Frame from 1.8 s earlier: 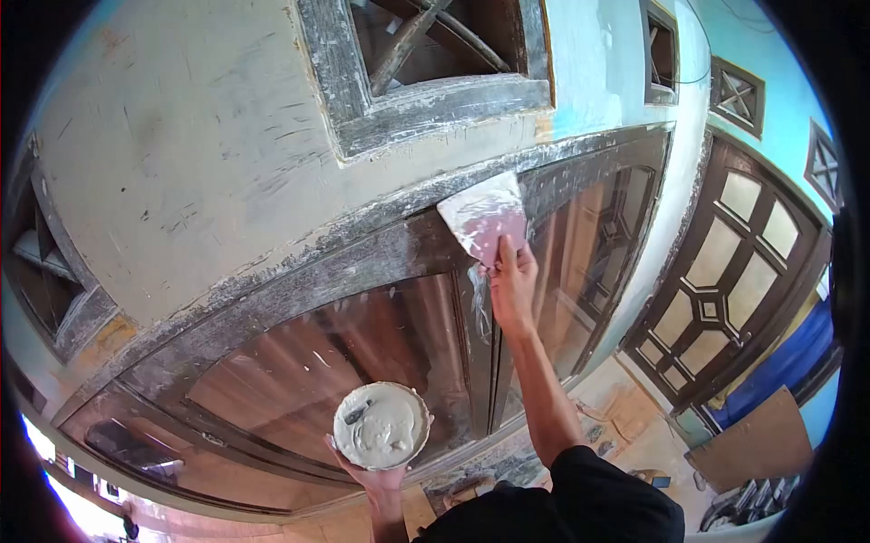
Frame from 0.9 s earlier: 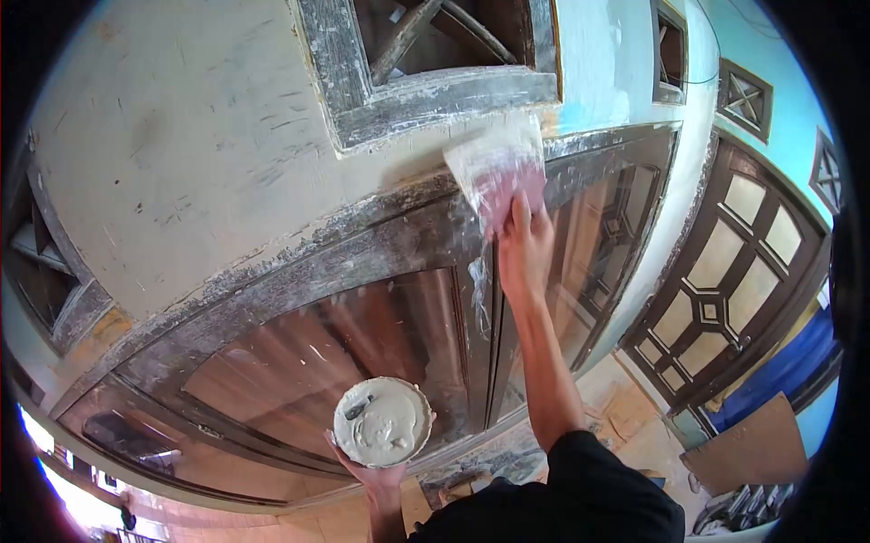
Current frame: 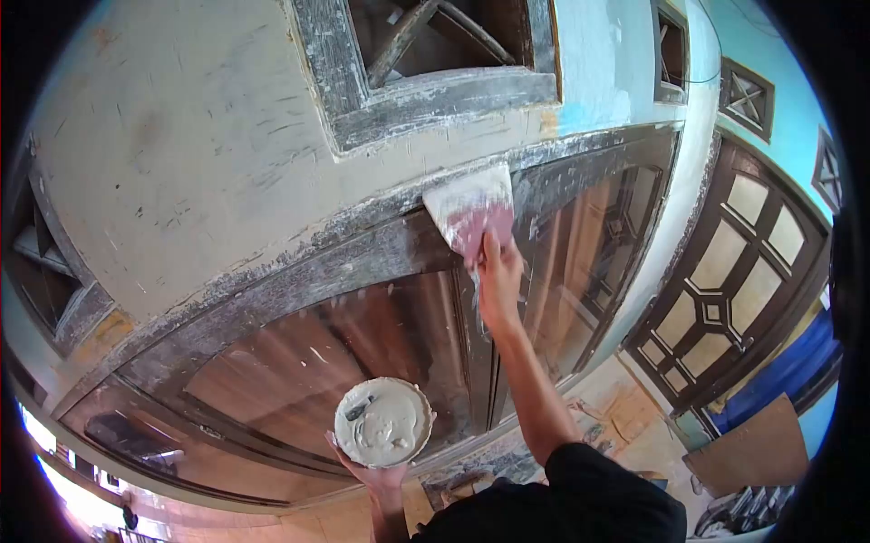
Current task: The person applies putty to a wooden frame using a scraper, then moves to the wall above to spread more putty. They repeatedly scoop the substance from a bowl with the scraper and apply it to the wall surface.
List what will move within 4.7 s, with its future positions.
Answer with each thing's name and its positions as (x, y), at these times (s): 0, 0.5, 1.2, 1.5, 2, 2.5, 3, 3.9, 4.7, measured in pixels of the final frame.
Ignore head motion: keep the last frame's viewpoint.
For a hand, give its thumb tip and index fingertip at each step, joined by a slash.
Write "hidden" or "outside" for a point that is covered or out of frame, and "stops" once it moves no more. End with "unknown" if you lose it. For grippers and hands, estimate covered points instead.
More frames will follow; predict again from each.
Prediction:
red putty scraper: (472, 210) (508, 241) (539, 295) (600, 210) (563, 147) (561, 174) (566, 164) (571, 174) (539, 172)
round bowl of putty: (383, 422) (391, 419) (403, 418) (401, 419) (398, 422) (395, 425) (392, 429) (399, 423) (405, 424)
left hand: (330, 434)/(358, 400) (338, 430)/(369, 396) (349, 423)/(382, 395) unknown
right hand: (490, 231)/(481, 233) (516, 277)/(503, 272) (566, 303)/(559, 286) (589, 239)/(588, 233) (559, 173)/(552, 172) (556, 198)/(546, 199) (567, 188)/(560, 193) (579, 196)/(573, 205) (550, 202)/(543, 205)

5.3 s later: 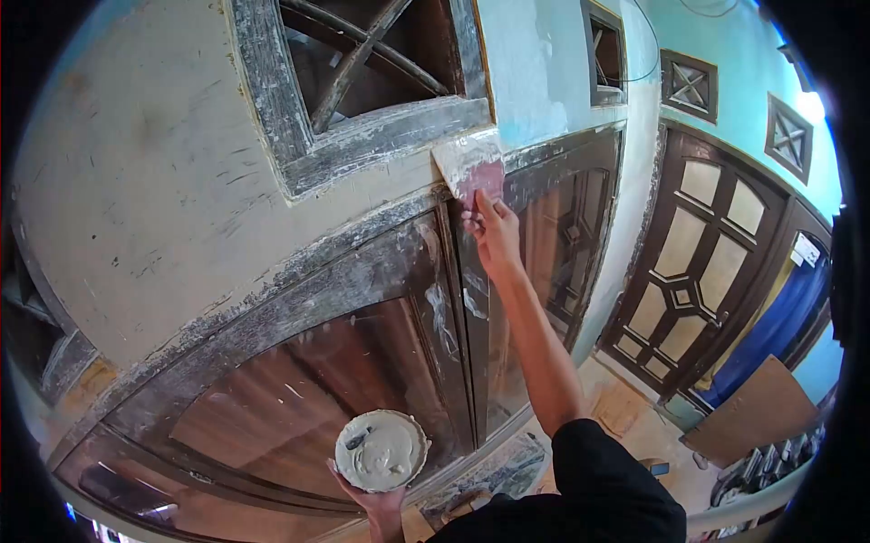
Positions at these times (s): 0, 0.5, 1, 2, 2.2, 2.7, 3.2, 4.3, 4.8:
red putty scraper: (472, 167) (465, 172) (463, 195) (515, 228) (497, 205) (464, 174) (466, 197) (480, 167) (474, 164)
right hand: (485, 196)/(480, 200) (480, 203)/(473, 210) (474, 224)/(469, 227) (527, 255)/(530, 238) (510, 227)/(505, 225) (479, 192)/(475, 194) (477, 214)/(474, 219) (500, 187)/(492, 193) (489, 183)/(481, 191)

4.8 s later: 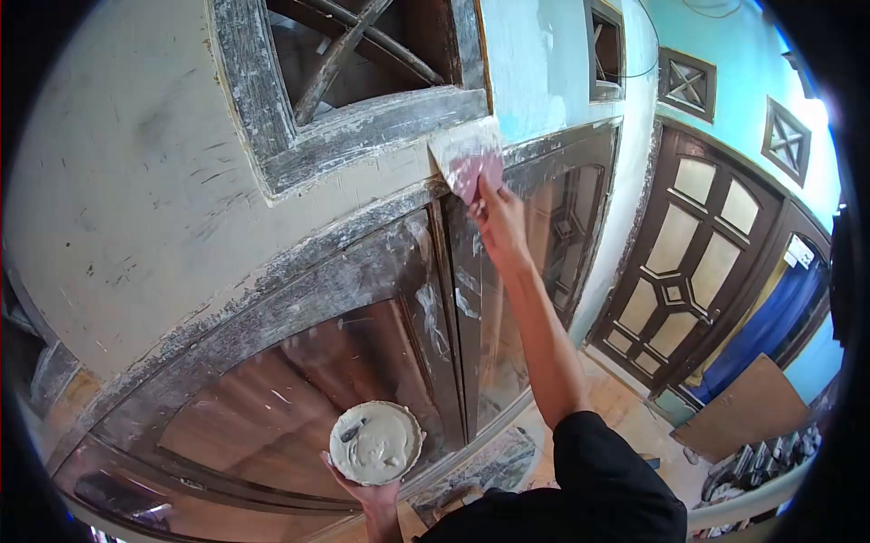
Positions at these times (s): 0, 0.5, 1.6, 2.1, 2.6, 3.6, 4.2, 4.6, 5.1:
red putty scraper: (469, 159) (477, 159) (455, 232) (440, 238) (439, 228) (417, 215) (421, 251) (419, 231) (426, 256)
round bowl of putty: (375, 443) (378, 443) (364, 454) (352, 463) (349, 465) (356, 468) (353, 470) stops
left hand: (326, 456)/(353, 424) (328, 456)/(353, 424) (313, 470)/(335, 438) (304, 479)/(325, 446) (302, 480)/(325, 448) (308, 486)/(330, 452) (305, 488)/(327, 453) stops
right hand: (485, 179)/(476, 187) (497, 182)/(490, 189) (468, 248)/(459, 249) (455, 249)/(445, 253) (449, 250)/(441, 251) (432, 236)/(425, 237) (437, 266)/(431, 268) (434, 253)/(429, 250) (444, 273)/(437, 274)

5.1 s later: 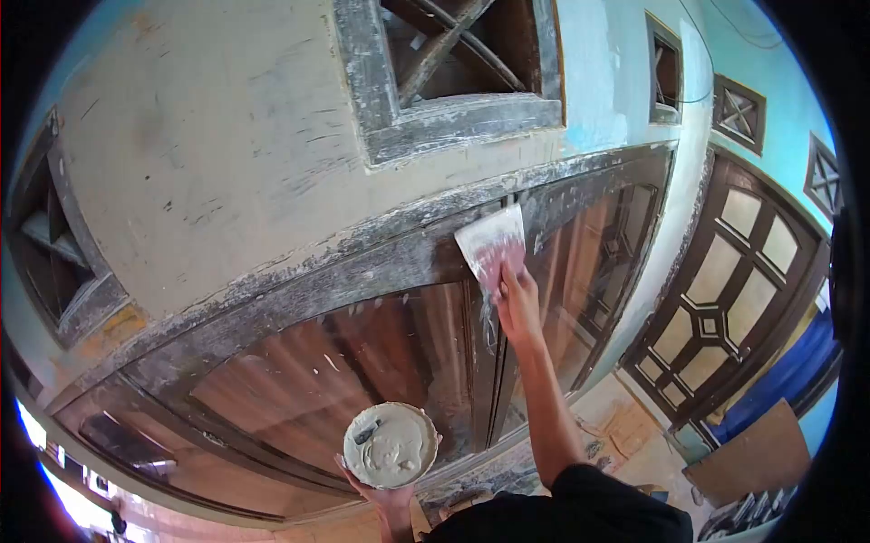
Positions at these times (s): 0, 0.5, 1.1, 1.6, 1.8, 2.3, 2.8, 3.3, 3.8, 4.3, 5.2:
red putty scraper: (493, 246) (447, 352) (419, 418) (389, 416) (376, 412) (378, 419) (380, 416) (393, 407) (397, 402) (395, 407) (353, 429)
round bowl of putty: (390, 445) (388, 432) (389, 443) (366, 445) (360, 445) (360, 443) (357, 439) (359, 441) (361, 443) (356, 445) (341, 455)
left hand: (339, 459)/(368, 425) (330, 446)/(360, 413) (333, 454)/(362, 421) (316, 459)/(340, 427) (311, 461)/(333, 428) (312, 458)/(334, 427) (311, 454)/(334, 421) (311, 456)/(335, 422) (315, 458)/(338, 426) (310, 461)/(333, 429) (299, 473)/(323, 433)
right hand: (509, 264)/(501, 264) (477, 354)/(472, 347) (424, 409)/(424, 413) (417, 415)/(412, 410) (407, 412)/(403, 408) (406, 421)/(404, 415) (410, 420)/(406, 417) (418, 409)/(414, 414) (425, 410)/(419, 424) (426, 412)/(410, 418) (384, 435)/(380, 419)

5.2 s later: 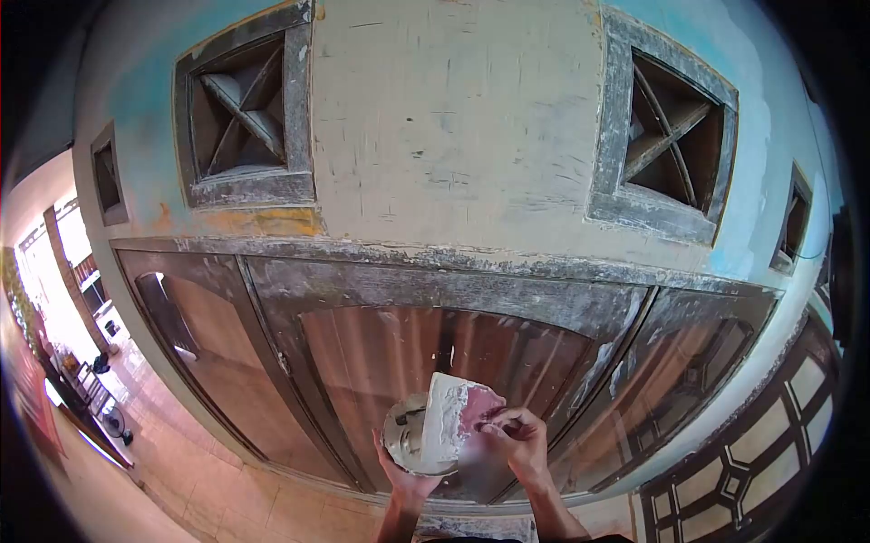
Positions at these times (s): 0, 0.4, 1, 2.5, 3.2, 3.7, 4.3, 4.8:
red putty scraper: (459, 415) (458, 438) (454, 439) (489, 172) (501, 170) (484, 173) (449, 160) (479, 163)
right hand: (484, 431)/(487, 417) (481, 437)/(487, 429) (478, 443)/(485, 445) (525, 175)/(543, 190) (538, 180)/(550, 195) (519, 180)/(530, 192) (477, 162)/(493, 166) (508, 167)/(524, 174)

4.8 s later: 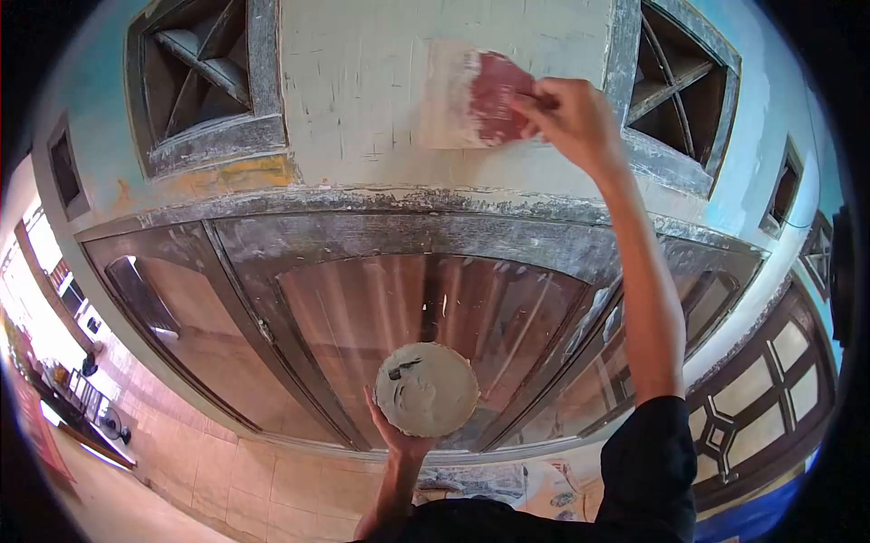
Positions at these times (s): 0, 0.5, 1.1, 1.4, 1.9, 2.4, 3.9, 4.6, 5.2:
red putty scraper: (478, 95) (514, 106) (536, 112) (458, 101) (555, 106) (574, 121) (356, 94) (372, 83) (403, 130)
round bowl of putty: (427, 390) (427, 392) (425, 395) (432, 394) (439, 392) hidden (426, 402) (430, 396) (448, 391)
right hand: (512, 100)/(528, 109) (543, 112)/(557, 123) (566, 121)/(575, 136) (497, 106)/(513, 114) (593, 117)/(598, 125) (611, 133)/(608, 129) (375, 86)/(402, 92) (389, 78)/(409, 76) (436, 130)/(452, 131)

